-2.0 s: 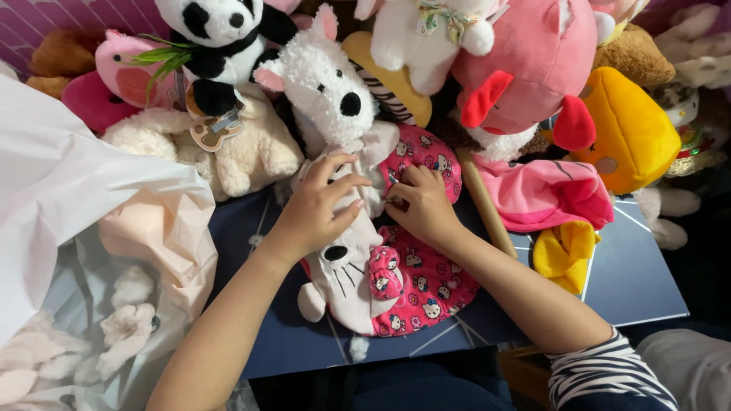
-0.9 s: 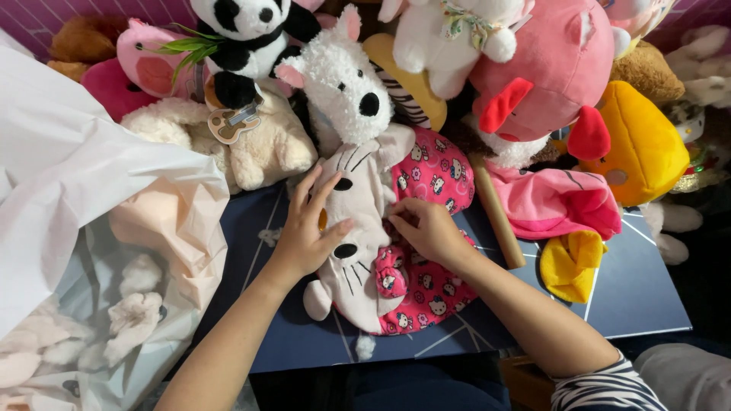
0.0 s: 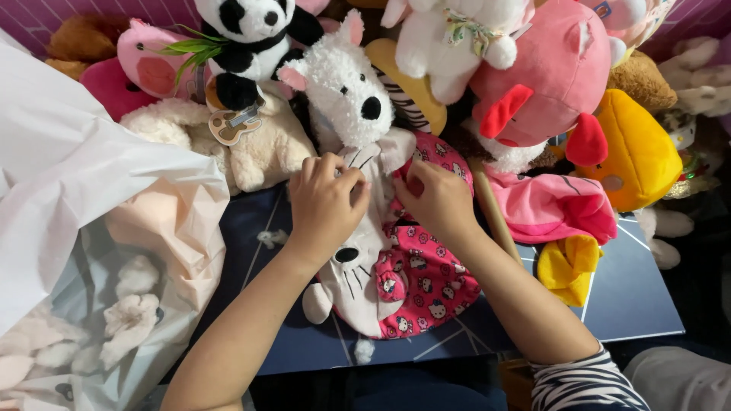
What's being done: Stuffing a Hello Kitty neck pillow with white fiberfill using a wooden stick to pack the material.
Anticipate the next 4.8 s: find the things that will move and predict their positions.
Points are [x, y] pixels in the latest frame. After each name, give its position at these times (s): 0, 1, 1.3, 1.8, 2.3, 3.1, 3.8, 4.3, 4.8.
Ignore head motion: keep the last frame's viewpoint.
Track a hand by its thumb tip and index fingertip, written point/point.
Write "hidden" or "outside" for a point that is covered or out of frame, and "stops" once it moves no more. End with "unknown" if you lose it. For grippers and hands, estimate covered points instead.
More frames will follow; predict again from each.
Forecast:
left hand: [364, 188]/[357, 187] [380, 182]/[373, 182] [371, 204]/[380, 188] [372, 187]/[361, 192] [384, 192]/[384, 189] [380, 216]/[384, 192] [339, 223]/[330, 184] [370, 238]/[327, 204] [310, 216]/[286, 190]
right hand: [401, 185]/[414, 185] [390, 208]/[393, 199] [399, 217]/[394, 211] [397, 179]/[396, 177] [397, 187]/[394, 182] [388, 219]/[401, 208] [459, 195]/[468, 162] [435, 192]/[441, 171] [466, 212]/[473, 208]

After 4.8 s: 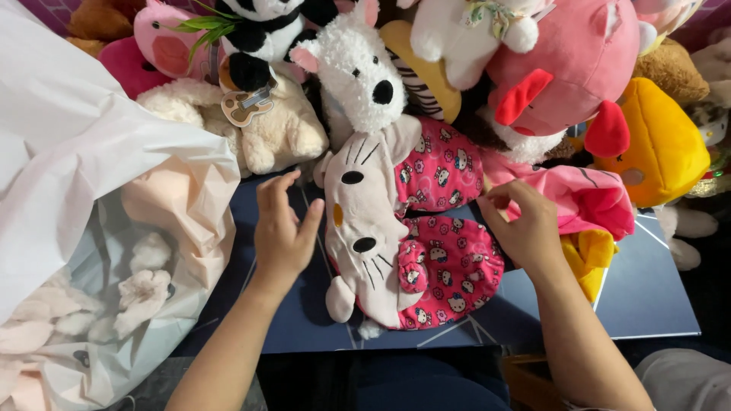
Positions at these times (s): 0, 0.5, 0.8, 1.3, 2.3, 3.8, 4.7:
small white fiberfill tuft: [288, 219] [293, 217] [294, 215] [295, 214] [335, 237] hidden hidden
left hand: [319, 200]/[296, 173] [304, 219]/[297, 211] [300, 220]/[296, 207] [288, 217]/[291, 209] [347, 231]/[353, 232] [373, 364]/[382, 334] [297, 199]/[300, 186]
right hand: [478, 203]/[485, 198] [459, 240]/[469, 240] [466, 227]/[472, 224] [416, 278]/[423, 248] [415, 253]/[413, 245] [417, 246]/[414, 242] [431, 234]/[423, 231]

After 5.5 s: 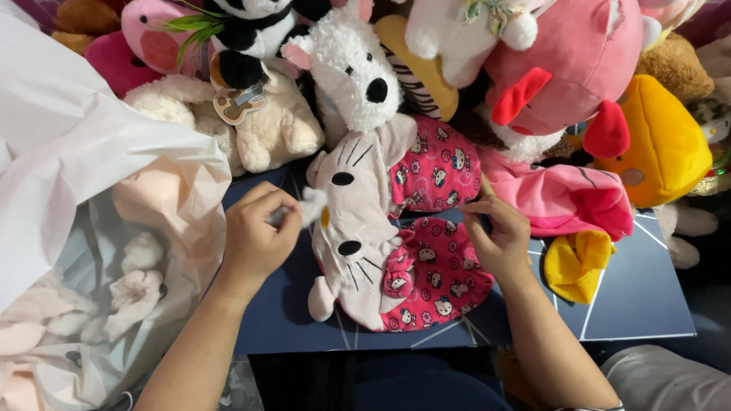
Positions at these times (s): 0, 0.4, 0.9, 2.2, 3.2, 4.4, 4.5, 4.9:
Hello Kitty neck pillow: [393, 224] [397, 222] [393, 222] [391, 221] [388, 224] [387, 226] [392, 233] [386, 264]
small white fiberfill tuft: [308, 207] [352, 215] [396, 223] hidden hidden hidden hidden hidden
left hand: [289, 210]/[295, 216] [407, 246]/[410, 243] [389, 248]/[386, 253] [384, 237]/[379, 243] [385, 264]/[399, 245] [357, 192]/[360, 152] [359, 201]/[358, 162] [347, 234]/[326, 210]
right hand: [464, 210]/[455, 208] [463, 211]/[457, 207] [405, 248]/[405, 240] [404, 254]/[400, 248] [404, 255]/[407, 243] [443, 212]/[478, 168] [431, 216]/[454, 174] [401, 212]/[398, 173]

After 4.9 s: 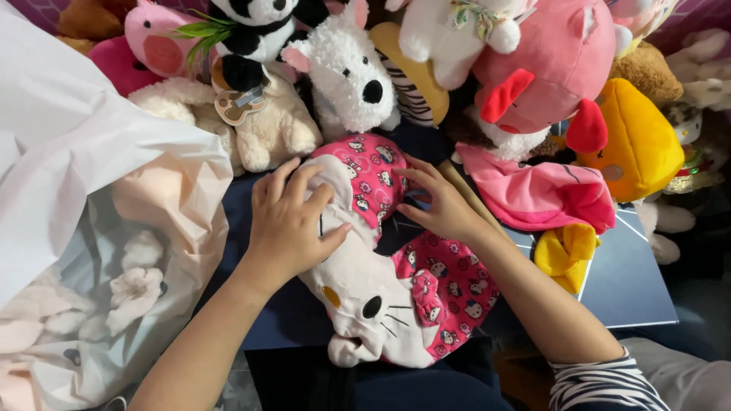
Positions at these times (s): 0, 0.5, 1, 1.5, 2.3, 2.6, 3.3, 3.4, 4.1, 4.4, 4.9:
Hello Kitty neck pillow: [383, 257] [381, 260] [360, 263] [374, 262] [378, 254] [385, 256] [399, 238] [401, 237] [398, 216] [404, 212] [393, 208]
left hand: [345, 227]/[325, 204] [350, 226]/[352, 193] [343, 253]/[323, 217] [348, 289]/[335, 254] [407, 335]/[366, 296] [370, 300]/[344, 241] [355, 238]/[347, 218] [364, 236]/[346, 214] [350, 200]/[343, 208] [353, 243]/[340, 252] [353, 297]/[346, 293]
right hand: [396, 207]/[393, 171] [417, 317]/[425, 264] [427, 277]/[409, 243] [434, 213]/[406, 198] [398, 204]/[394, 179] [464, 268]/[467, 234] [453, 241]/[458, 183] [454, 241]/[460, 183] [447, 223]/[461, 167] [438, 190]/[425, 148] [438, 164]/[409, 138]

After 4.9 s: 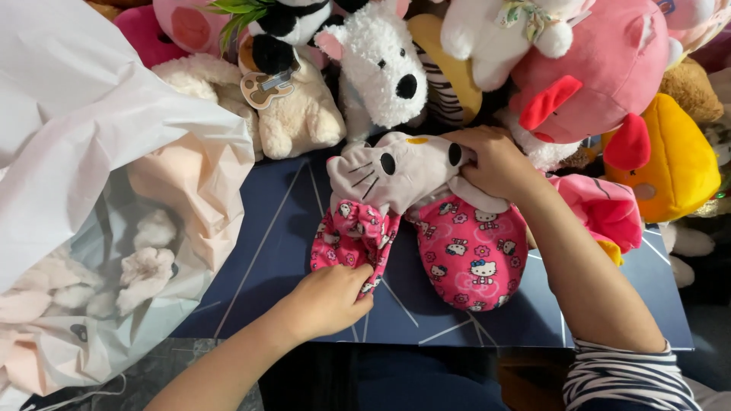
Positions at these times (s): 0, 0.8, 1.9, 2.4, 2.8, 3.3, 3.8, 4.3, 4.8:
wooden stick: hidden hidden [583, 221] [488, 226] [464, 241] [428, 236] [439, 239] [410, 236] [429, 239]
left hand: [371, 296]/[364, 291] [343, 223]/[339, 193] [323, 196]/[321, 171] [299, 202]/[309, 196] [391, 297]/[370, 287] [389, 301]/[391, 302] [354, 231]/[359, 220] [356, 192]/[358, 156] [341, 180]/[341, 154]
right hand: [468, 166]/[441, 137] [440, 250]/[455, 199] [647, 249]/[646, 249] [541, 212]/[541, 212] [514, 244]/[519, 237] [423, 249]/[435, 240] [448, 256]/[442, 228] [401, 244]/[389, 216] [444, 267]/[438, 242]

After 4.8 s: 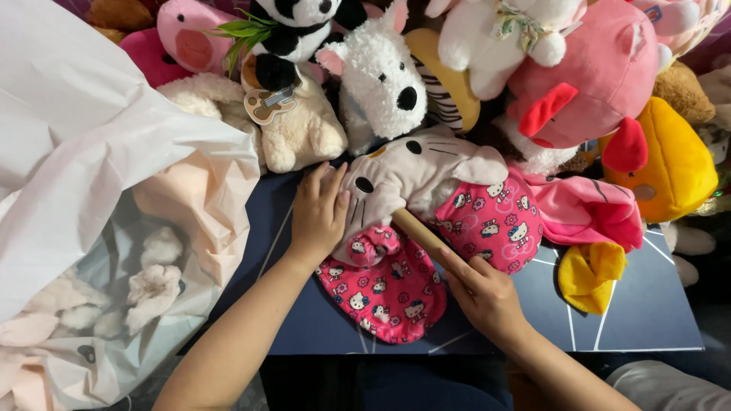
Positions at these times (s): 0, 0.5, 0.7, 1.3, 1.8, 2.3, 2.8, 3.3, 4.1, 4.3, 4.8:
wooden stick: [434, 247] [429, 233] [484, 246] [525, 184] [527, 179] [527, 181] [526, 173] [527, 168] [528, 171] stops
handful of white fiberfill: hidden hidden hidden hidden hidden hidden hidden hidden [129, 215] [116, 227] [137, 225]
left hand: [345, 191]/[345, 165] [341, 192]/[340, 168] [327, 186]/[329, 169] [310, 212]/[321, 212] [179, 269]/[166, 240] [161, 261]/[158, 261] [118, 216]/[82, 206] [159, 218]/[135, 206] [152, 233]/[125, 218] [158, 241]/[133, 226] [153, 246]/[127, 215]
right hand: [450, 274]/[444, 249] [432, 251]/[424, 221] [516, 273]/[510, 246] [539, 220]/[537, 199] [542, 225]/[547, 202] [544, 226]/[549, 205] [550, 220]/[552, 205] [545, 219]/[554, 203] [548, 221]/[552, 209] stops

